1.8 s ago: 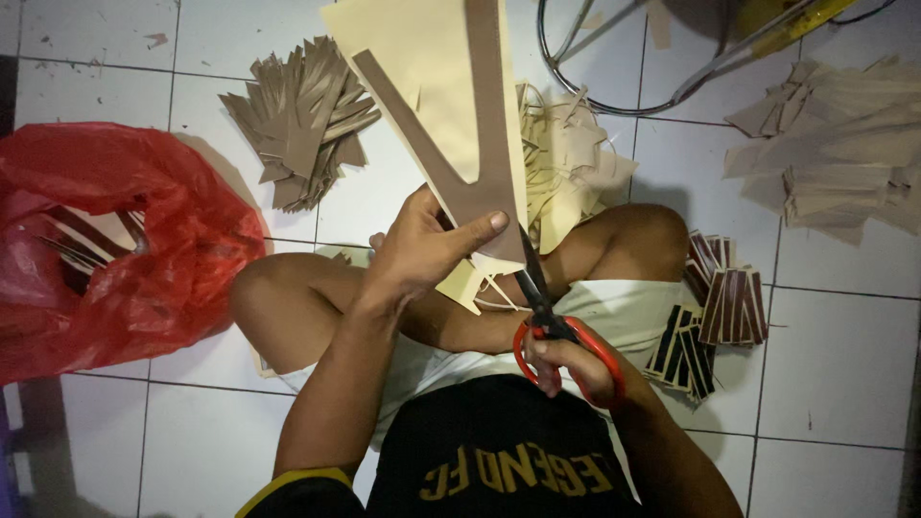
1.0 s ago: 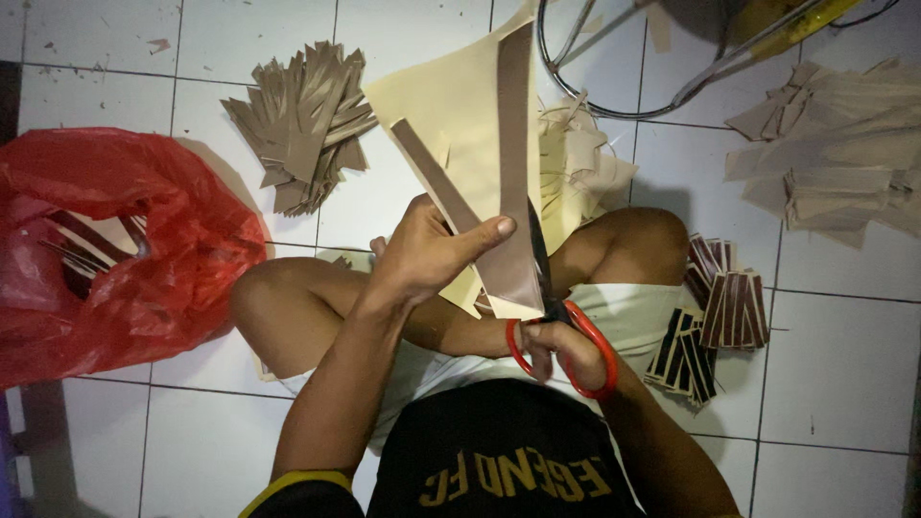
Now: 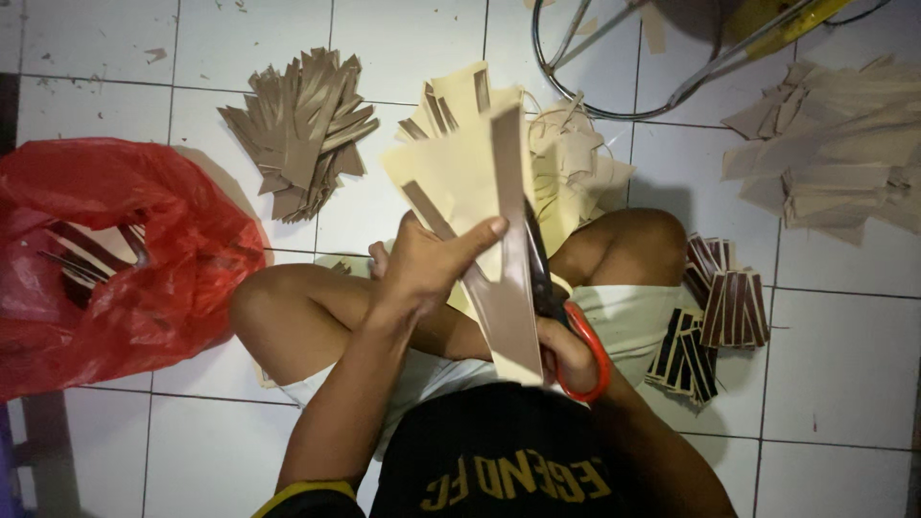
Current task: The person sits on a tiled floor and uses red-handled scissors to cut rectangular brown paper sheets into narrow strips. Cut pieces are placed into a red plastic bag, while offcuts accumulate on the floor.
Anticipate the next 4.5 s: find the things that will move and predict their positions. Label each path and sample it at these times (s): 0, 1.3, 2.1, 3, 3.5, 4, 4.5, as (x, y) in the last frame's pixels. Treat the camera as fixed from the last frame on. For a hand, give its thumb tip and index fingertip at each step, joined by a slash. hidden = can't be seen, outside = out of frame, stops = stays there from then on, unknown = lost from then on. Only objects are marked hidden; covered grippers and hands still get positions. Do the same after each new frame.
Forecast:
red-handled scissors: (550, 299) (615, 263) (542, 298) (536, 311) (534, 313) (537, 316) (550, 328)
brown V-shaped piece with cream backing: (486, 259) (451, 339) (382, 203) (495, 121) (498, 150) (497, 184) (493, 205)
left hand: (500, 223)/(496, 219) (470, 307)/(492, 272) (498, 228)/(501, 219) (500, 240)/(493, 205) (497, 232)/(495, 192) (486, 227)/(481, 181) (474, 211)/(471, 188)
right hand: (533, 318)/(518, 340) (575, 274)/(550, 281) (519, 308)/(522, 314) (525, 329)/(534, 353) (519, 331)/(524, 353) (520, 335)/(514, 356) (523, 340)/(521, 355)

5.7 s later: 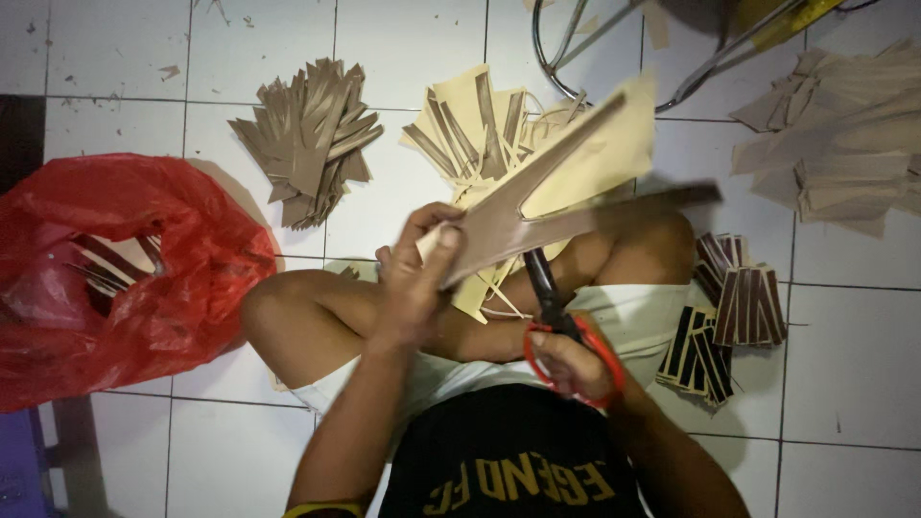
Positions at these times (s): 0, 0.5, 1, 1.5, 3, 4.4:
red-handled scissors: (555, 317) (555, 328) (557, 323) (562, 334) (561, 318) (575, 319)
brown V-shaped piece with cream backing: (518, 213) (507, 244) (511, 241) (518, 248) (537, 308) (459, 359)
left hand: (455, 230)/(457, 209) (482, 242)/(485, 214) (486, 241)/(487, 216) (491, 242)/(483, 200) (516, 267)/(488, 185) (508, 279)/(513, 279)
right hand: (538, 334)/(545, 349) (546, 353)/(559, 373) (556, 350)/(547, 359) (548, 352)/(541, 364) (540, 319)/(515, 312) (570, 335)/(569, 338)

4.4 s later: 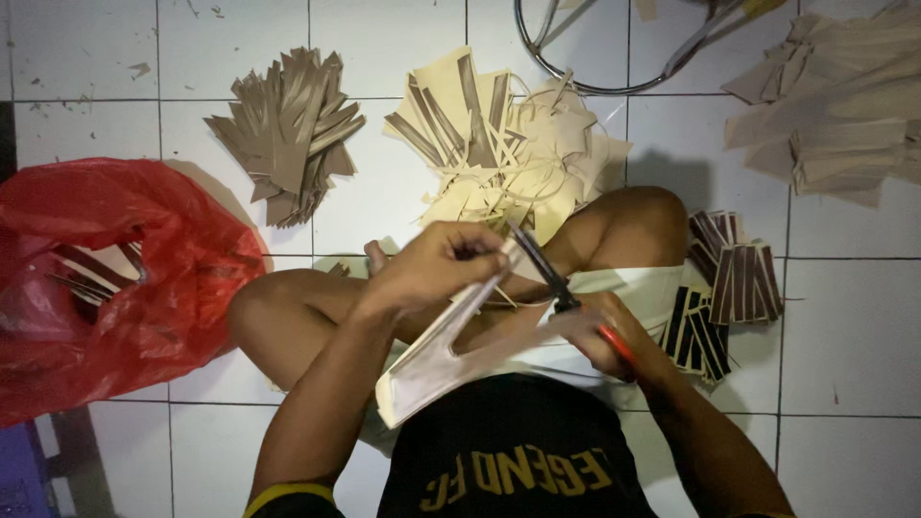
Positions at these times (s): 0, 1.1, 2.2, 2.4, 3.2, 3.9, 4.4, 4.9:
red-handled scissors: (570, 305) (530, 303) (536, 312) (537, 310) (538, 307) (543, 307) (591, 289) (540, 262)
brown V-shaped piece with cream backing: (453, 353) (438, 128) (447, 207) (446, 205) (473, 248) (481, 299) (356, 194) (299, 145)
left hand: (499, 269)/(504, 269) (492, 239)/(490, 194) (469, 216)/(465, 200) (469, 218)/(466, 201) (478, 218)/(469, 186) (508, 272)/(504, 272) (340, 177)/(336, 171) (386, 142)/(362, 138)
right hand: (565, 322)/(564, 324) (519, 324)/(528, 342) (523, 335)/(524, 346) (523, 337)/(528, 349) (522, 325)/(521, 342) (525, 324)/(525, 312) (574, 306)/(579, 324) (520, 276)/(527, 268)

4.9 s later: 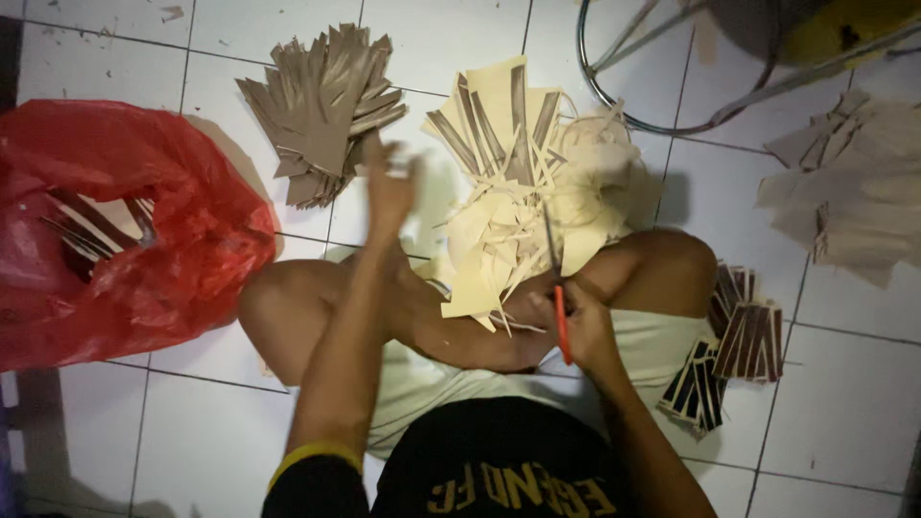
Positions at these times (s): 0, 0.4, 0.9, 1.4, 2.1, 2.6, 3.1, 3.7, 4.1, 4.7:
red-handled scissors: (558, 288) (563, 299) (584, 285) (558, 320) (557, 331) (563, 325) (566, 320) (572, 304) (583, 313) (599, 327)
brown V-shaped piece with cream backing: (498, 129) (495, 103) (459, 94) (434, 201) (496, 228) (502, 251) (516, 272) (529, 291) (496, 305) (491, 326)
left hand: (424, 140)/(398, 129) (502, 136)/(470, 126) (485, 138)/(477, 132) (495, 229)/(479, 194) (517, 254)/(517, 239) (529, 237)/(515, 238) (536, 251)/(523, 252) (538, 276)/(530, 274) (507, 303)/(499, 273) (485, 333)/(493, 298)
right hand: (536, 298)/(544, 291) (542, 308)/(558, 319) (563, 298)/(570, 303) (538, 339)/(538, 352) (551, 356)/(550, 377) (547, 347)/(541, 365) (547, 339)/(536, 362) (553, 322)/(550, 347) (564, 333)/(560, 345) (586, 362)/(596, 354)

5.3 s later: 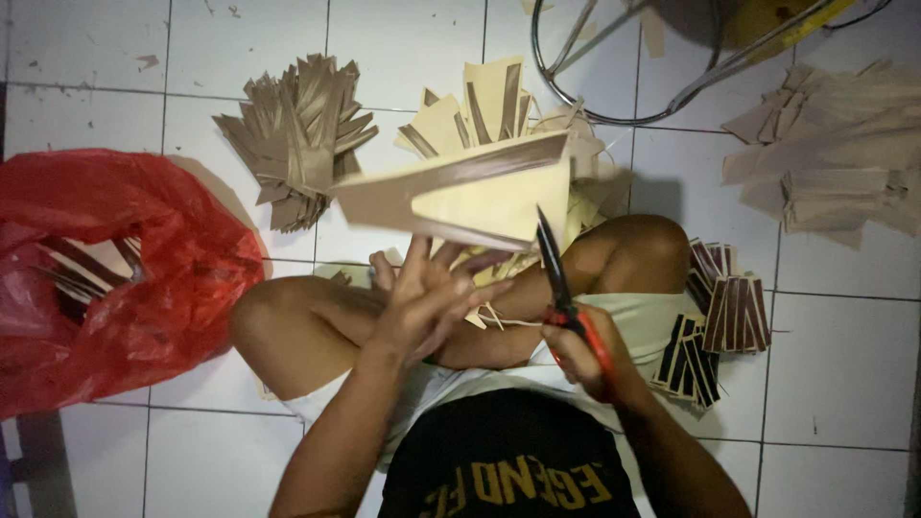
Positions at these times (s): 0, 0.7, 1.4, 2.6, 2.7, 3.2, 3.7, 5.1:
red-handled scissors: (567, 309) (546, 335) (538, 329) (548, 334) (547, 330) (549, 326) (550, 322) (553, 334)
brown V-shaped piece with cream backing: (439, 199) (472, 157) (496, 195) (505, 215) (505, 218) (514, 223) (515, 218) (522, 244)
left hand: (457, 263)/(452, 207) (476, 237)/(482, 215) (471, 226)/(469, 215) (472, 231)/(473, 206) (478, 235)/(477, 209) (462, 230)/(451, 196) (476, 253)/(467, 218) (500, 261)/(486, 215)
right hand: (553, 333)/(560, 345) (543, 364)/(552, 379) (530, 353)/(532, 369) (537, 355)/(532, 359) (531, 351)/(534, 362) (540, 354)/(555, 374) (537, 346)/(554, 367) (536, 349)/(530, 358)

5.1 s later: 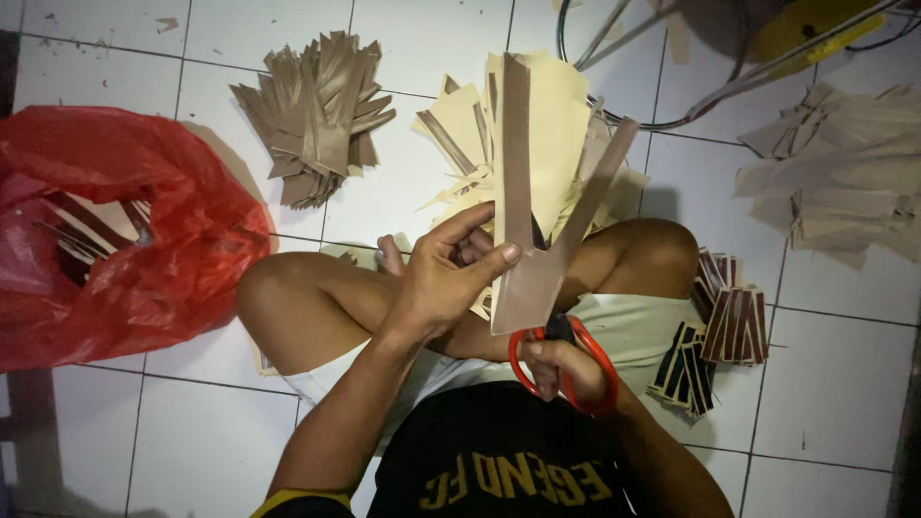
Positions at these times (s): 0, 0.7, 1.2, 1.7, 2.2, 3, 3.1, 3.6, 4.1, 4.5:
red-handled scissors: (557, 331) (554, 331) (551, 322) (542, 308) (556, 311) (558, 313) (535, 319) (529, 314) (534, 321) (539, 321)
brown V-shaped piece with cream backing: (535, 237) (531, 266) (535, 307) (536, 343) (463, 347) (438, 52) (383, 105) (438, 100) (450, 131) (457, 163)
left hand: (513, 253)/(501, 206) (503, 241)/(484, 184) (500, 228)/(476, 172) (502, 227)/(495, 189) (513, 247)/(519, 233) (414, 183)/(404, 164) (449, 209)/(445, 192) (495, 235)/(494, 206) (497, 225)/(483, 181) (497, 219)/(483, 178)
right hand: (539, 344)/(532, 352) (535, 348)/(529, 366) (539, 331)/(505, 334) (532, 331)/(507, 321) (547, 328)/(538, 331) (541, 327)/(541, 340) (524, 334)/(522, 335) (519, 334)/(526, 358) (520, 340)/(522, 357) (520, 332)/(523, 354)

